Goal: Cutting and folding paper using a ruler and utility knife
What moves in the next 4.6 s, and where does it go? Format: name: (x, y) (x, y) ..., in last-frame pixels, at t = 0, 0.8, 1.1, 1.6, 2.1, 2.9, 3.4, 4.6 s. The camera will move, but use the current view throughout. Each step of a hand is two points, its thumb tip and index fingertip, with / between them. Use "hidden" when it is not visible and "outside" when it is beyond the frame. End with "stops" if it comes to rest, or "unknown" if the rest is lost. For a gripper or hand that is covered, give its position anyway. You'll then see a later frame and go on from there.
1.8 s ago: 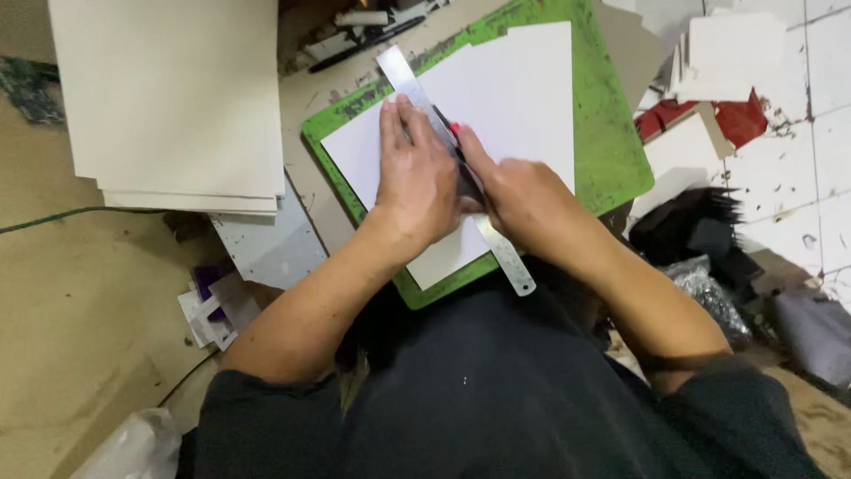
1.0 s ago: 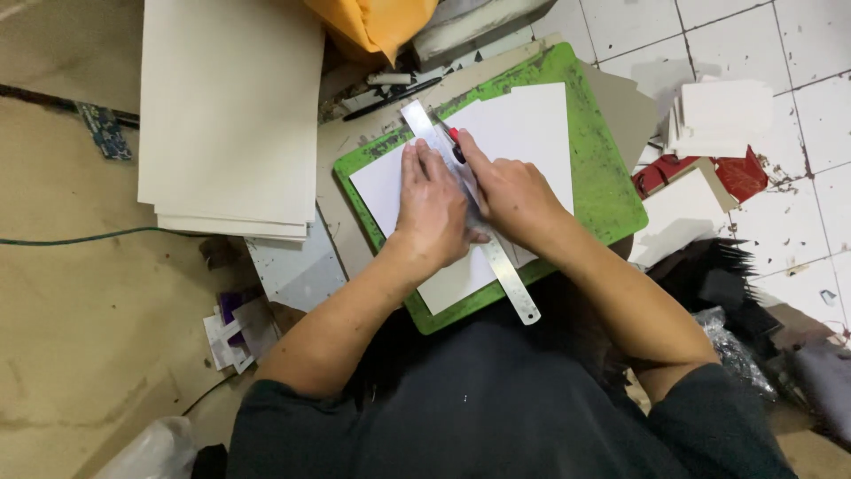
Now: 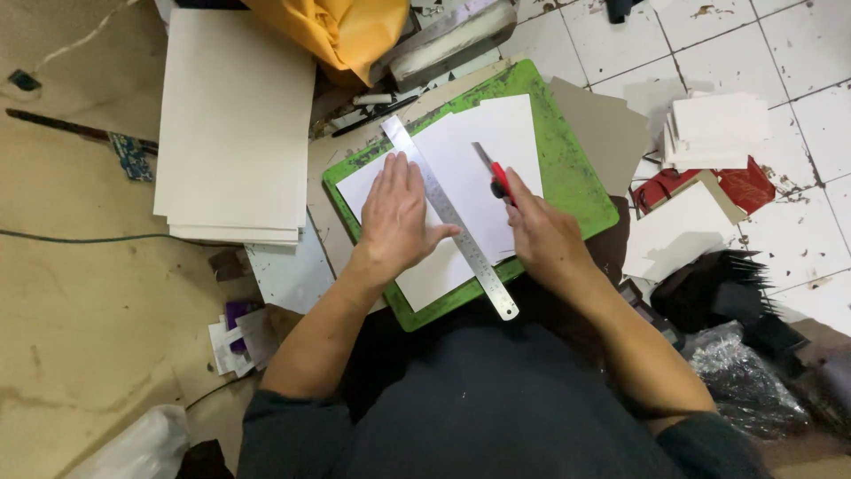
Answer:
red utility knife: (503, 182) (452, 197) (514, 278) (573, 163) (573, 161) (580, 172) stops
white paper offcut strips: (489, 166) (489, 166) (489, 166) (489, 166) (506, 178) (487, 167) (482, 179) hidden
white template card: (419, 259) (369, 208) (409, 259) (413, 235) stops
left hand: (459, 237)/(413, 167) (458, 246)/(411, 167) (455, 243)/(411, 170) (477, 161)/(435, 105) (480, 151)/(447, 119) (455, 134)/(451, 114) (460, 145)/(460, 126) (417, 194)/(408, 170)
right hand: (511, 212)/(506, 170) (465, 237)/(452, 190) (543, 316)/(516, 271) (569, 202)/(565, 158) (549, 193)/(562, 156) (523, 214)/(518, 169) (535, 241)/(528, 212) (685, 301)/(693, 305)

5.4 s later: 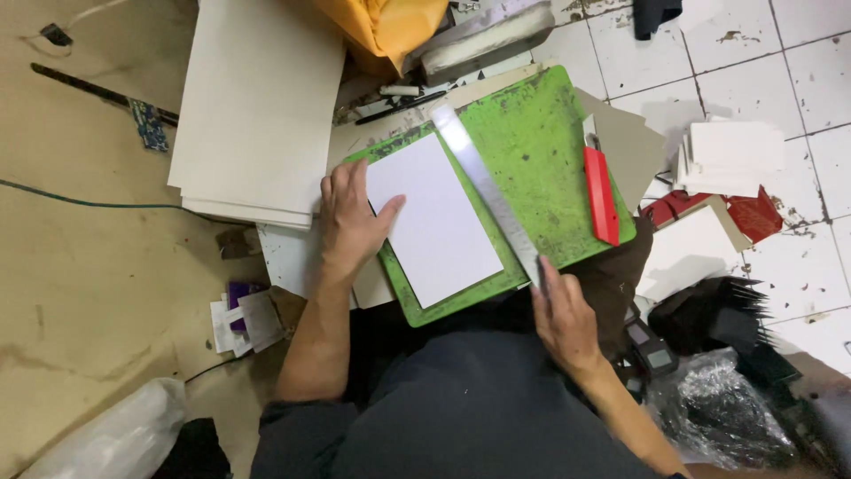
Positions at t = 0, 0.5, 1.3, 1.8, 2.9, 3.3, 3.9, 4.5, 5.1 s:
steel ruler: (489, 196) (541, 179) (514, 96) stops
stack of trimmed white cards: (432, 220) (431, 222) (479, 213) (475, 225) (737, 154) stops
white template card: (432, 220) (431, 222) (471, 211) (460, 219) (441, 201) (448, 200) (482, 200) (518, 190) (524, 178)
bunch of large white sheets: (259, 106) (259, 106) (259, 106) (259, 106) (259, 106) (259, 106) (259, 106) (243, 109) (279, 106)
left hand: (403, 202)/(365, 161) (395, 189)/(371, 171) (514, 232)/(431, 155) (502, 243)/(427, 160) (429, 189)/(417, 174) (430, 187)/(422, 169) (356, 178)/(291, 145) (308, 160)/(246, 124) (233, 126)/(177, 121)
right hand: (537, 291)/(542, 259) (559, 270)/(585, 239) (506, 260)/(500, 234) (495, 269)/(493, 233) outside/(842, 183) (712, 224)/(711, 219) (501, 226)/(513, 184) (528, 214)/(558, 169) (380, 213)/(369, 184)

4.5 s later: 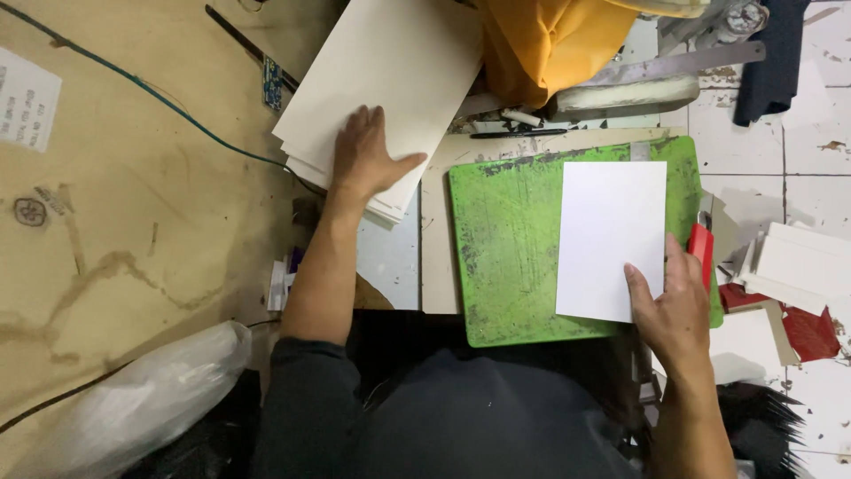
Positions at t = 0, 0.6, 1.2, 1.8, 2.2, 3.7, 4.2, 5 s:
white template card: (612, 241) (636, 227) stops
bunch of large white sheets: (382, 93) (402, 96) (402, 109) (480, 214) (512, 247) (653, 269) (608, 265) (605, 270)
left hand: (425, 156)/(377, 107) (358, 103)/(310, 85) (349, 113)/(318, 110) (443, 278)/(420, 236) (553, 288)/(494, 201) (680, 338)/(623, 245) (624, 295)/(597, 236) (615, 286)/(602, 247)
right hand: (631, 269)/(672, 234) (492, 227)/(486, 197) (446, 171)/(456, 163) (528, 313)/(509, 260) (558, 351)/(529, 269) (651, 350)/(664, 289) (589, 321)/(608, 242) (593, 311)/(611, 244)

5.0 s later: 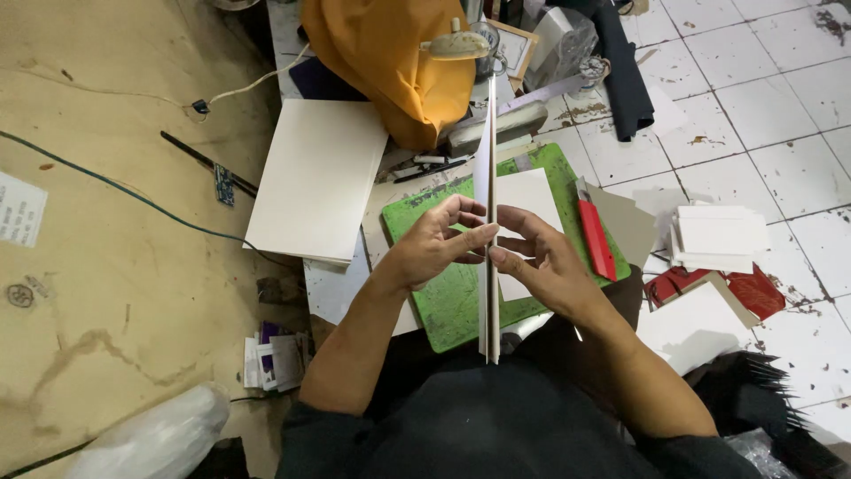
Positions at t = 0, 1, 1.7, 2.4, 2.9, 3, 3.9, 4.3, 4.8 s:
right hand: (492, 254)/(495, 209) (495, 248)/(498, 206) (515, 241)/(498, 201) (517, 253)/(522, 231) (503, 266)/(511, 243) (504, 264)/(512, 243) (503, 259)/(501, 223) (493, 260)/(502, 204) (497, 264)/(506, 210)

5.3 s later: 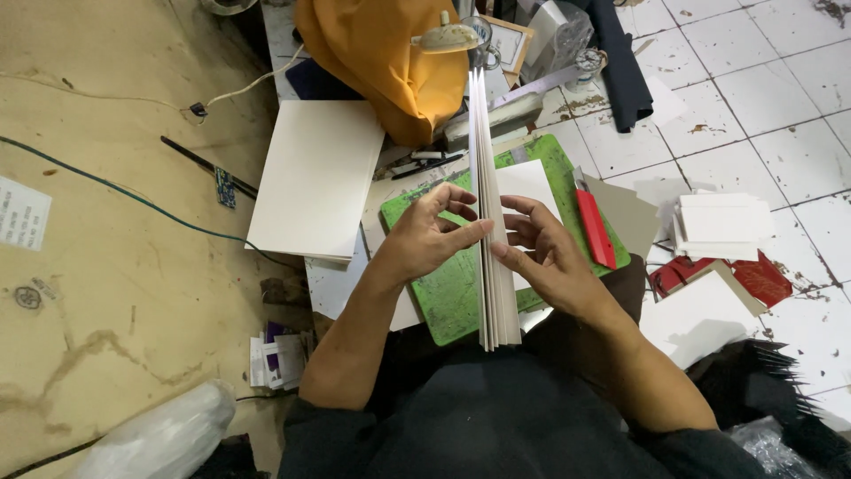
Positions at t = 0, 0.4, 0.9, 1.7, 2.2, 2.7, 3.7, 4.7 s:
bunch of large white sheets: (488, 213) (499, 213) (502, 215) (497, 216) (535, 226) (522, 240) stops
left hand: (490, 225)/(473, 201) (492, 224)/(475, 200) (489, 225)/(470, 203) (489, 223)/(475, 208) (495, 227)/(489, 205) (368, 219)/(325, 196) (318, 194)/(282, 204) (368, 231)/(340, 192)
right hand: (492, 248)/(495, 197) (498, 256)/(499, 233) (532, 250)/(506, 234) (500, 266)/(495, 241) (569, 237)/(592, 182) (565, 257)/(588, 220) (557, 259)/(578, 223) (556, 257)/(575, 224)

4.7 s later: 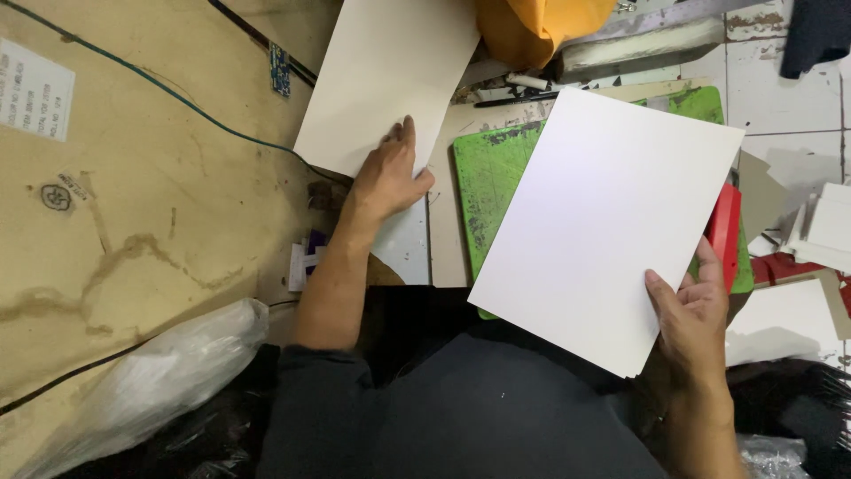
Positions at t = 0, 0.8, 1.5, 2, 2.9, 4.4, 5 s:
bunch of large white sheets: (608, 229) (611, 226) (612, 225) (612, 226) (612, 224) (592, 240) (600, 243)
few large white sheets: (388, 80) (390, 79) (390, 79) (390, 82) (384, 86) (463, 212) (602, 252)
left hand: (427, 173)/(404, 117) (416, 169)/(410, 140) (411, 169)/(407, 136) (412, 170)/(408, 136) (398, 176)/(399, 137) (264, 320)/(280, 312) (493, 233)/(467, 217)

